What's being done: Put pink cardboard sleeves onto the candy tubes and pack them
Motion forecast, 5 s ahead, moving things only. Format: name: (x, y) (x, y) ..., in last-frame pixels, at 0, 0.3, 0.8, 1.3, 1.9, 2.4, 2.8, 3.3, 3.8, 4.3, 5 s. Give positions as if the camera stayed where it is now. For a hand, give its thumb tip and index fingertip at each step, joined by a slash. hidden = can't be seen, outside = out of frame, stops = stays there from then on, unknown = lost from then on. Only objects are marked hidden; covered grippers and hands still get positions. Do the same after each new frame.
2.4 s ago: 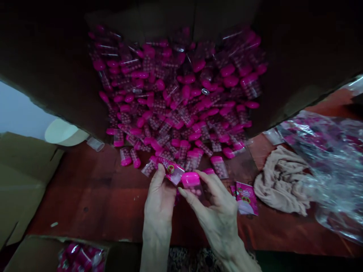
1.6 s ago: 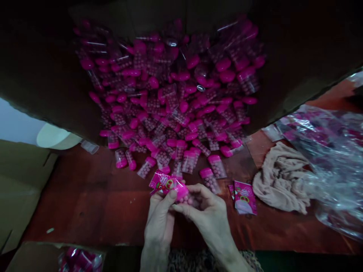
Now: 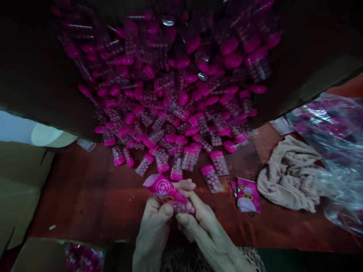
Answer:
pink printed sleeve: (162, 189) (166, 184) (151, 204) hidden hidden hidden hidden hidden hidden hidden hidden
clear candy tube with pink cap: (179, 202) (181, 202) (162, 216) hidden hidden hidden hidden hidden hidden hidden hidden
pink printed sleeve: hidden (154, 191) (154, 191) (161, 193) (163, 194) (170, 195) (172, 200) (167, 183) (178, 181) (182, 172) (185, 176)
clear candy tube with pink cap: (211, 178) (211, 178) (211, 178) (211, 178) (211, 178) (211, 178) (211, 178) (208, 188) (196, 198) (200, 186) (204, 192)
left hand: (174, 198)/(180, 195) (175, 196)/(186, 194) (160, 223)/(162, 222) (108, 237)/(115, 225) (161, 195)/(159, 193) (168, 192)/(166, 191) (167, 190)/(165, 189) (159, 172)/(161, 172) (167, 167)/(176, 173) (187, 179)/(191, 175) (192, 187)/(206, 187)
right hand: (180, 212)/(173, 197) (179, 210)/(167, 211) (159, 228)/(156, 250) (166, 196)/(166, 195) (165, 202)/(167, 192) (176, 199)/(174, 205) (195, 193)/(191, 185) (207, 192)/(210, 184) (194, 200)/(195, 190) (198, 198)/(201, 183) (198, 201)/(198, 186)

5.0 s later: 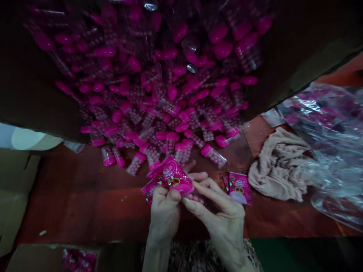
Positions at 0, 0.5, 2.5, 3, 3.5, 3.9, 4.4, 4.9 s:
pink printed sleeve: (171, 176) (162, 166) (156, 185) hidden hidden hidden hidden hidden
clear candy tube with pink cap: (190, 192) (177, 189) (169, 196) hidden hidden hidden hidden hidden
pink printed sleeve: hidden hidden hidden (162, 195) (170, 192) (173, 190) (188, 189) (185, 204)
left hand: (179, 186)/(194, 185) (164, 172)/(178, 173) (159, 190)/(164, 194) unknown
right hand: (186, 200)/(186, 184) (179, 201)/(178, 193) (160, 206)/(167, 204) unknown

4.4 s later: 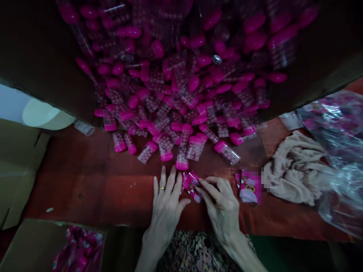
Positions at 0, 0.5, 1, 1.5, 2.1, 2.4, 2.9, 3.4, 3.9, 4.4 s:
pink printed sleeve: (190, 184) (187, 199) (182, 206) (177, 211) (191, 200) (203, 206) (189, 198) (186, 197) (181, 193) (170, 181)
pink printed sleeve: hidden (200, 182) (202, 183) (207, 179) stops
left hand: (186, 195)/(182, 173) (183, 193)/(179, 177) (193, 215)/(183, 191) (164, 212)/(160, 202) (181, 202)/(181, 180) (180, 203)/(191, 191) (192, 192)/(193, 192) (186, 185)/(190, 190) (180, 178)/(177, 179) (164, 166)/(166, 173)
right hand: (202, 185)/(195, 181) (207, 184)/(211, 180) (213, 180)/(214, 170) (186, 201)/(181, 203) (191, 211)/(195, 198) (203, 212)/(207, 211) (199, 212)/(200, 196) (199, 190)/(203, 213) (192, 182)/(188, 190) (196, 152)/(207, 141)

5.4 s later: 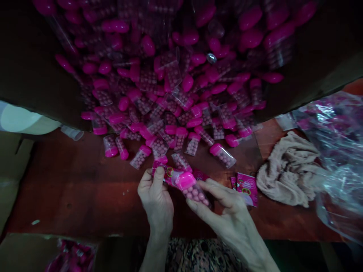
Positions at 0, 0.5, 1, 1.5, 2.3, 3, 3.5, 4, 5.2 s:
pink printed sleeve: (168, 174) (179, 164) (191, 171) (184, 164) (179, 168) (181, 168) (174, 171) (168, 172) (122, 202)
clear candy tube with pink cap: (192, 190) (202, 187) (209, 190) (197, 190) (195, 200) (193, 194) (187, 195) (181, 189) (140, 205)
left hand: (161, 166)/(161, 169) (186, 166)/(183, 164) (210, 176)/(207, 172) (200, 182)/(203, 175) (188, 182)/(199, 174) (183, 182)/(199, 179) (173, 184)/(187, 175) (173, 187)/(182, 178) (132, 213)/(139, 203)
right hand: (191, 196)/(189, 186) (201, 195)/(200, 182) (209, 208)/(204, 184) (197, 202)/(195, 182) (189, 219)/(184, 207) (190, 210)/(182, 204) (184, 209)/(180, 203) (179, 201)/(178, 200) (187, 205)/(195, 197)

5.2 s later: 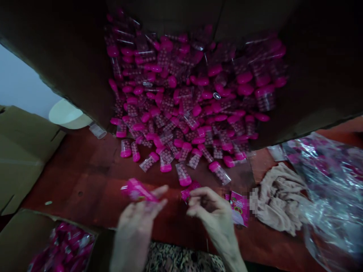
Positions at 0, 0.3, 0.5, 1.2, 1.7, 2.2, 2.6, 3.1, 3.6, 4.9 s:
pink printed sleeve: (190, 192) (195, 195) (195, 195) (199, 192) (203, 193) (200, 199) (181, 188) (160, 181) (156, 177) (183, 174)
clear candy tube with pink cap: (183, 174) (183, 174) (183, 174) (183, 174) (183, 174) (183, 174) (183, 174) (177, 169) (174, 189) (189, 193)
left hand: (143, 199)/(148, 196) (68, 229)/(87, 217) (136, 202)/(141, 196) (189, 196)/(192, 191) (205, 196)/(201, 190) (201, 191)/(202, 193) (177, 179)/(174, 178) (154, 169)/(155, 173) (150, 166)/(151, 170) (186, 177)/(191, 174)
right hand: (185, 204)/(193, 199) (200, 201)/(197, 197) (201, 200)/(195, 195) (206, 195)/(201, 197) (211, 200)/(206, 198) (210, 202)/(209, 216) (199, 186)/(190, 187) (177, 174)/(171, 169) (183, 201)/(176, 197) (188, 195)/(185, 203)

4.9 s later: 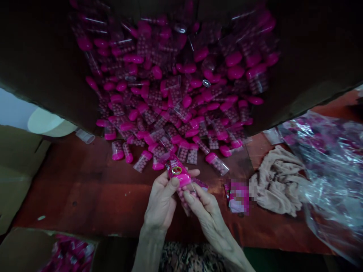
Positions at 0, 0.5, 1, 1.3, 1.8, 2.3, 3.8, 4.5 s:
pink printed sleeve: (177, 171) (179, 172) (178, 173) (177, 173) (176, 178) (168, 179) (160, 182) (165, 179)
clear candy tube with pink cap: (186, 190) (186, 188) (186, 190) (184, 192) (185, 197) (179, 197) (177, 193) (174, 193)
left hand: (180, 174)/(186, 170) (182, 181)/(190, 177) (177, 183)/(183, 178) (169, 180)/(181, 177) (175, 186)/(182, 189) (167, 182)/(173, 181) (163, 188)/(167, 181) (169, 186)/(172, 184)
right hand: (184, 192)/(182, 201) (184, 195)/(180, 199) (186, 195)/(181, 202) (186, 193)/(180, 201) (184, 203)/(179, 205) (181, 200)/(176, 207) (173, 192)/(170, 187) (182, 189)/(179, 191)

